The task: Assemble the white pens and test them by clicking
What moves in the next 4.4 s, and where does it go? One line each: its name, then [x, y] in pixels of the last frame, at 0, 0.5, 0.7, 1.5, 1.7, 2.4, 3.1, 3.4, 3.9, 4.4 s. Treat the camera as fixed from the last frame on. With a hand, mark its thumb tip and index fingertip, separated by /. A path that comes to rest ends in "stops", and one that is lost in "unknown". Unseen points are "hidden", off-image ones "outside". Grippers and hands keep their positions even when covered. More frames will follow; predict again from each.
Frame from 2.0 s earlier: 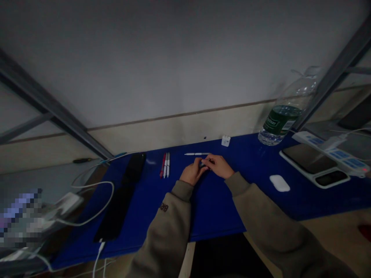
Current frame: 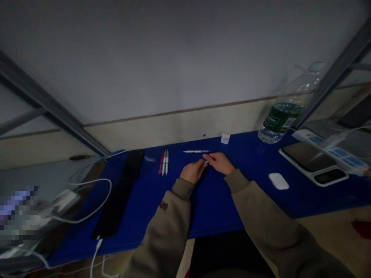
white click pen: [205, 161] [205, 159] [205, 158] [194, 155] [198, 152] [224, 157] stops
left hand: [207, 166]/[206, 163] [206, 164]/[205, 162] [203, 162]/[204, 159] [195, 153]/[195, 152] [190, 152]/[193, 152] [211, 164]/[210, 171] [205, 164]/[200, 168] stops
right hand: [205, 156]/[209, 164] [207, 154]/[212, 162] [211, 150]/[215, 159] [203, 158]/[199, 156] [210, 150]/[209, 149] [237, 141]/[232, 155] stops

